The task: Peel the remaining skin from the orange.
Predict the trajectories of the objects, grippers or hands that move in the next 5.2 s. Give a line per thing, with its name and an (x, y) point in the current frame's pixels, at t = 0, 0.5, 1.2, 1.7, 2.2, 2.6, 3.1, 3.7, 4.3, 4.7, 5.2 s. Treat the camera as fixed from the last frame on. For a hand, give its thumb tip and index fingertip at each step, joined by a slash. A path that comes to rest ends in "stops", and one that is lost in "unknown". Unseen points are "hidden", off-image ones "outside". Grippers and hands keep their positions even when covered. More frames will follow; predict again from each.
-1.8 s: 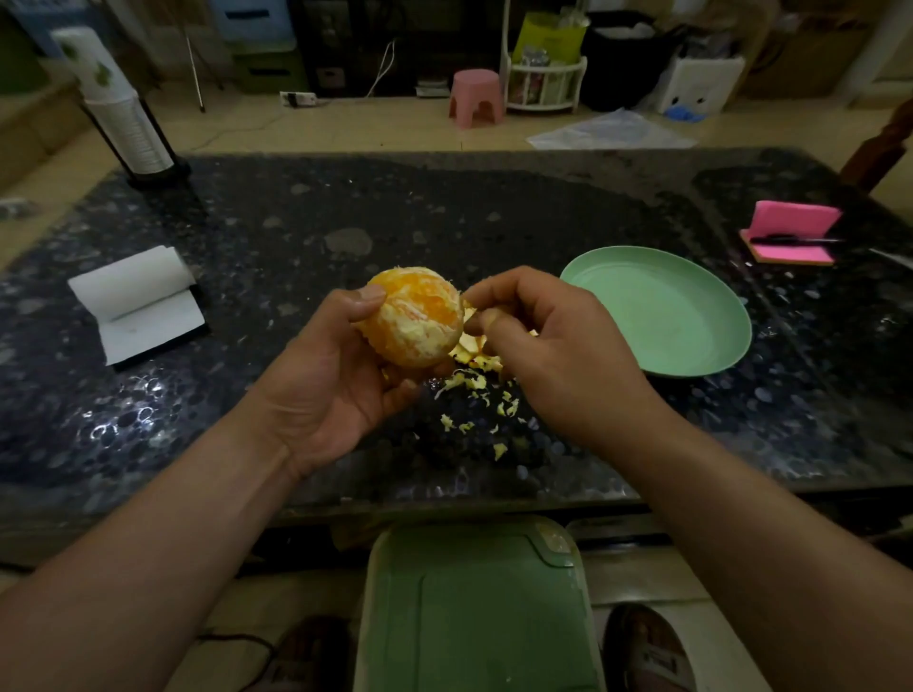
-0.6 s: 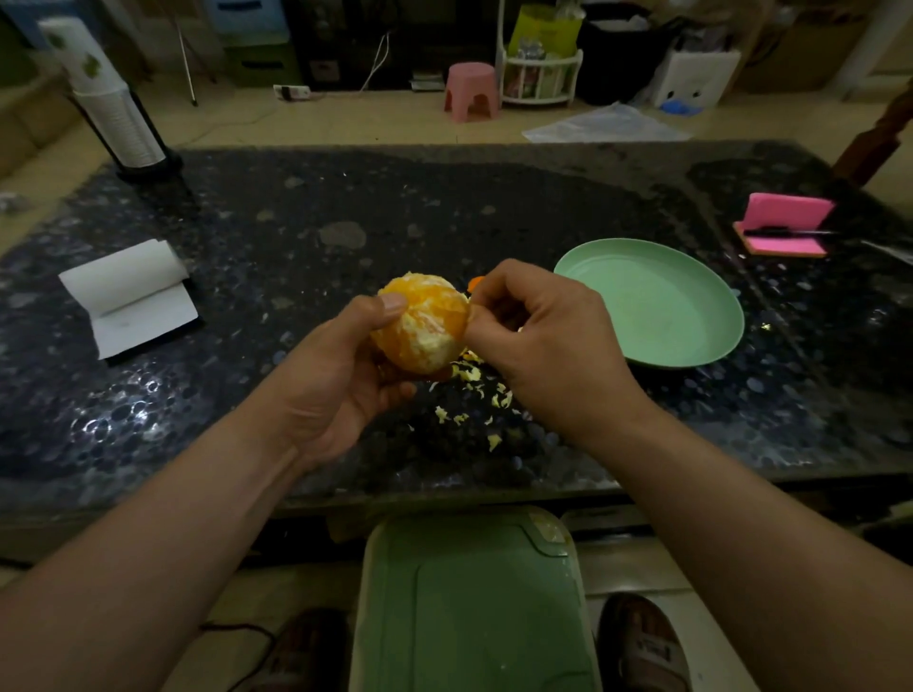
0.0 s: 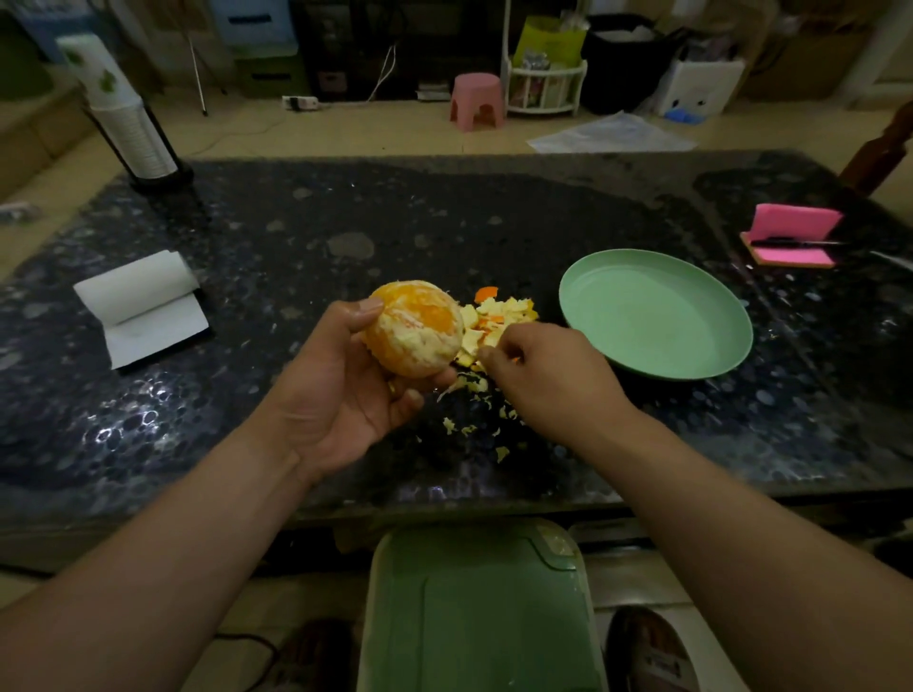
peeled orange: (414, 328) (412, 334) (425, 336) (430, 342) (426, 335) (434, 340) (428, 334) (431, 332) (414, 323) (423, 325) (425, 324)
left hand: (387, 307)/(437, 315) (389, 311)/(442, 323) (403, 308)/(458, 324) (408, 313)/(449, 318) (398, 305)/(441, 309) (414, 311)/(441, 311) (404, 307)/(436, 302) (408, 307)/(436, 304) (388, 302)/(416, 302) (425, 321)/(425, 315) (435, 316)/(424, 311)
right hand: (491, 349)/(503, 369) (486, 353)/(494, 359) (471, 334)/(478, 335) (483, 339)/(486, 351) (479, 335)/(479, 336) (487, 343)/(491, 353) (483, 340)/(479, 337) (487, 337)/(484, 340) (498, 326)/(489, 361) (455, 345)/(466, 345) (466, 333)/(473, 340)

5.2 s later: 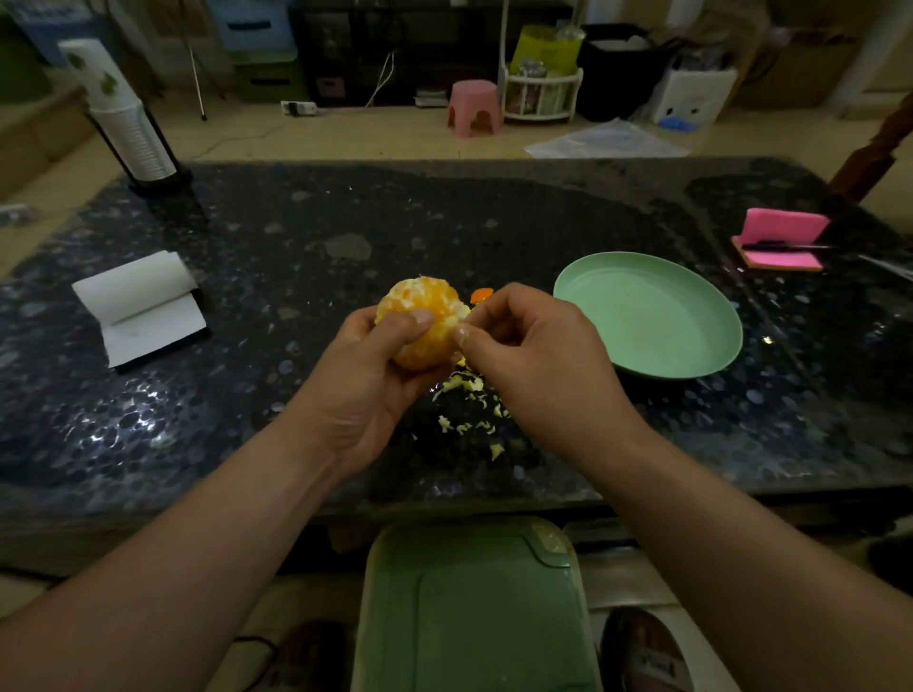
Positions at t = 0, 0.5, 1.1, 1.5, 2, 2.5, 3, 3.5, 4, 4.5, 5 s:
peeled orange: (421, 322) (422, 317) (419, 313) (419, 311) (425, 315) (431, 323) (424, 324) (424, 323) (406, 318) (395, 323) (429, 336)
left hand: (431, 314)/(420, 311) (450, 336)/(420, 290) (438, 320)/(420, 292) (458, 334)/(400, 270) (428, 311)/(432, 301) (413, 305)/(442, 300) (411, 306)/(437, 301) (411, 307)/(434, 302) (387, 293)/(419, 298) (370, 293)/(407, 304) (420, 318)/(431, 315)
right hand: (460, 330)/(468, 337) (458, 335)/(473, 351) (475, 336)/(470, 337) (468, 331)/(468, 346) (480, 326)/(478, 338) (485, 327)/(485, 335) (496, 317)/(480, 323) (478, 325)/(483, 337) (489, 326)/(494, 339) (500, 351)/(491, 360) (488, 359)/(488, 354)

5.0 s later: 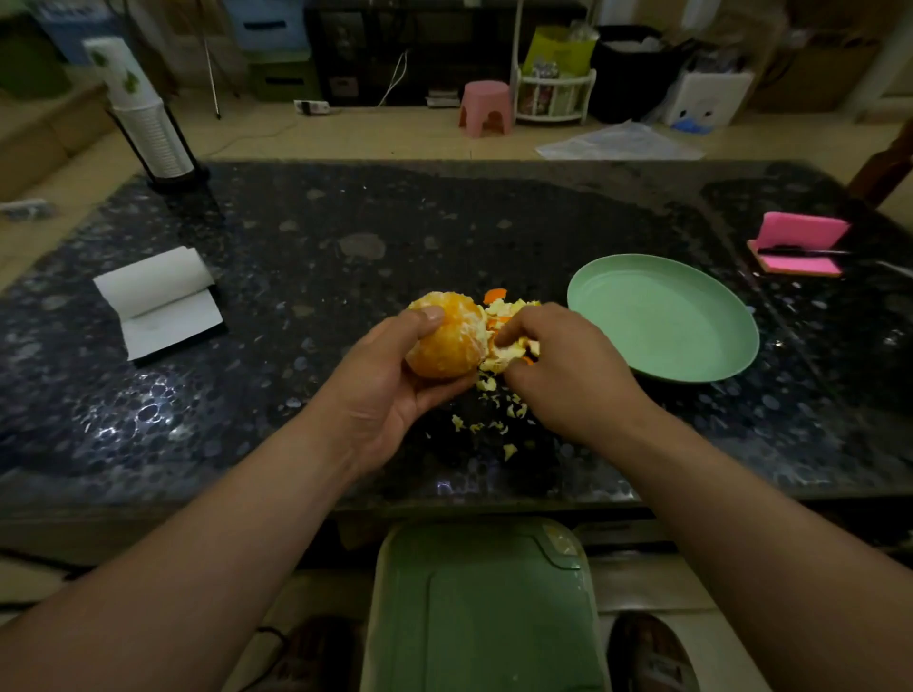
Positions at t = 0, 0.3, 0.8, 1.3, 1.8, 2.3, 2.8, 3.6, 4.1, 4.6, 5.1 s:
left hand: (437, 317)/(447, 314) (448, 314)/(440, 314) (473, 327)/(442, 302) (432, 307)/(450, 304) (428, 307)/(449, 300) (448, 316)/(438, 296) (460, 327)/(448, 304) (441, 320)/(456, 317) (444, 324)/(459, 320) (454, 322)/(469, 317) (426, 307)/(450, 308)
right hand: (503, 359)/(503, 354) (483, 338)/(492, 338) (497, 341)/(498, 355) (499, 331)/(500, 342) (504, 328)/(498, 330) (490, 332)/(496, 340) (504, 349)/(510, 355) (501, 332)/(508, 350) (497, 316)/(504, 349) (515, 330)/(515, 350) (516, 361)/(514, 359)

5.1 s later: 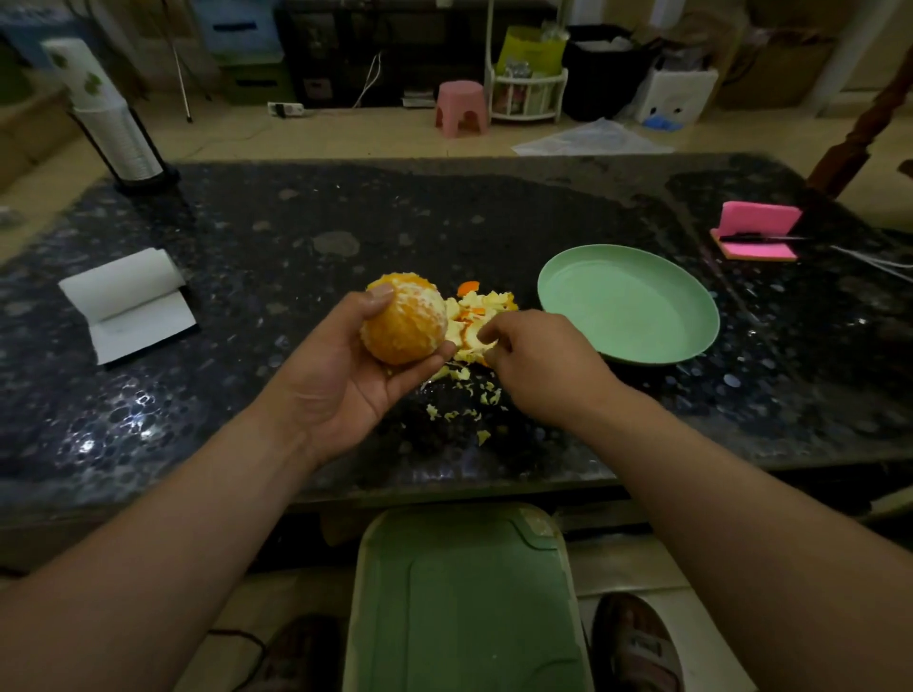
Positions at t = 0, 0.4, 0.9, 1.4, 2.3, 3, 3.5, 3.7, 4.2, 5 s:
peeled orange: (404, 318) (406, 324) (417, 322) (422, 325) (430, 336) (422, 326) (427, 325) (426, 322) (415, 321) (418, 320)
left hand: (392, 297)/(418, 299) (403, 302)/(420, 306) (425, 324)/(423, 299) (435, 333)/(426, 297) (442, 350)/(439, 309) (434, 333)/(430, 298) (453, 341)/(430, 295) (451, 340)/(429, 294) (421, 320)/(420, 298) (414, 317)/(425, 299)
right hand: (486, 349)/(484, 348) (479, 348)/(475, 339) (459, 316)/(469, 329) (466, 332)/(475, 349) (472, 347)/(488, 361) (470, 334)/(480, 347) (473, 344)/(479, 356) (472, 341)/(483, 348) (468, 330)/(470, 337) (479, 335)/(482, 340)

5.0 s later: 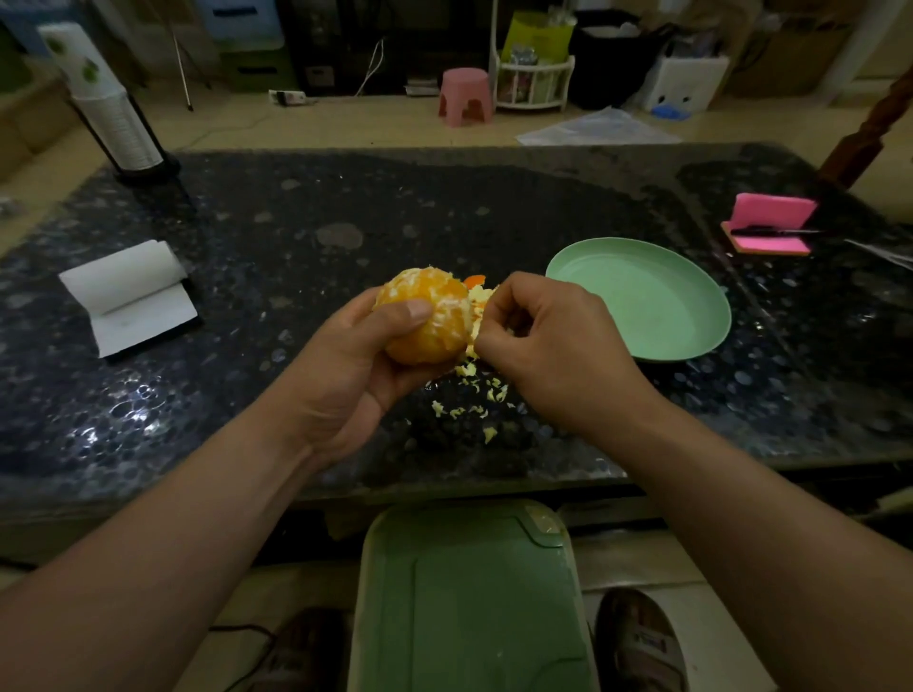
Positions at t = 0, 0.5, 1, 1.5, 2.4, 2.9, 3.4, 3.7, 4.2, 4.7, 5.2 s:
peeled orange: (425, 315) (418, 316) (430, 323) (429, 327) (406, 312) (388, 305) (394, 314) (405, 311) (413, 311) (418, 305) (406, 299)
left hand: (421, 313)/(432, 294) (428, 323)/(422, 287) (451, 338)/(434, 288) (429, 327)/(436, 299) (383, 289)/(428, 286) (358, 281)/(413, 279) (379, 294)/(410, 293) (399, 305)/(415, 291) (429, 317)/(414, 279) (445, 318)/(410, 268) (407, 295)/(410, 278)
right hand: (487, 331)/(491, 336) (469, 317)/(472, 324) (476, 338)/(487, 346) (487, 335)/(492, 342) (486, 322)/(489, 326) (491, 327)/(491, 330) (482, 336)/(483, 339) (461, 322)/(468, 328) (468, 323)/(472, 346) (469, 324)/(474, 341) (459, 313)/(462, 309)

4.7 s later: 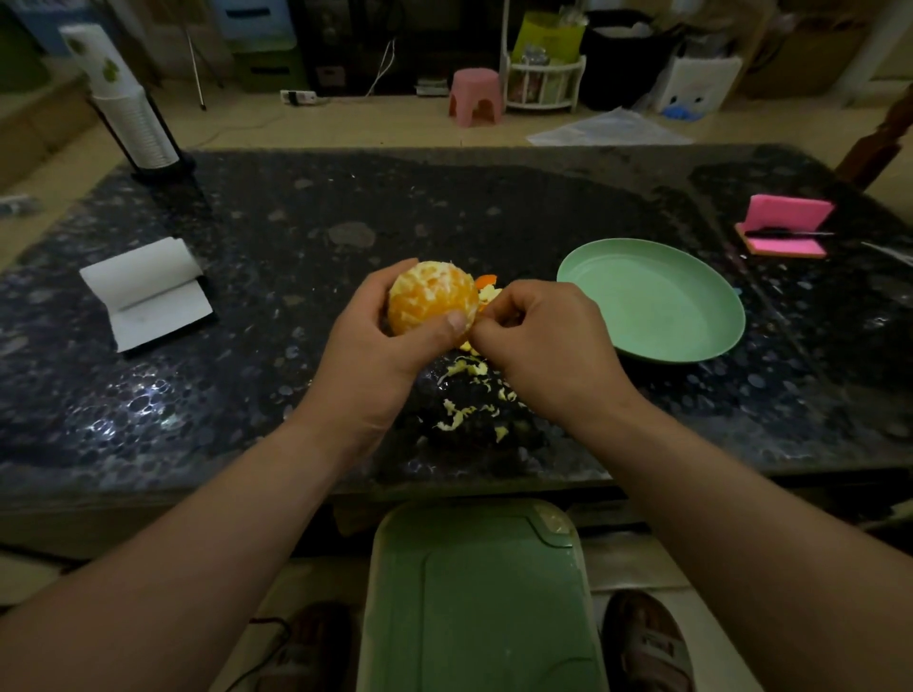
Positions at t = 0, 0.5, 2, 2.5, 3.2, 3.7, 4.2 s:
peeled orange: (432, 304) (420, 298) (429, 311) (427, 310) (438, 316) (414, 325) (424, 327)
left hand: (460, 317)/(425, 267) (422, 294)/(424, 277) (415, 301)/(442, 294) (428, 306)/(435, 290) (428, 305)/(451, 300) (393, 293)/(445, 315) (410, 298)/(439, 306)
right hand: (482, 323)/(487, 340) (473, 312)/(476, 308) (488, 322)/(487, 327) (477, 324)/(479, 328) (491, 325)/(495, 333) (491, 324)/(488, 323) (468, 324)/(473, 336)

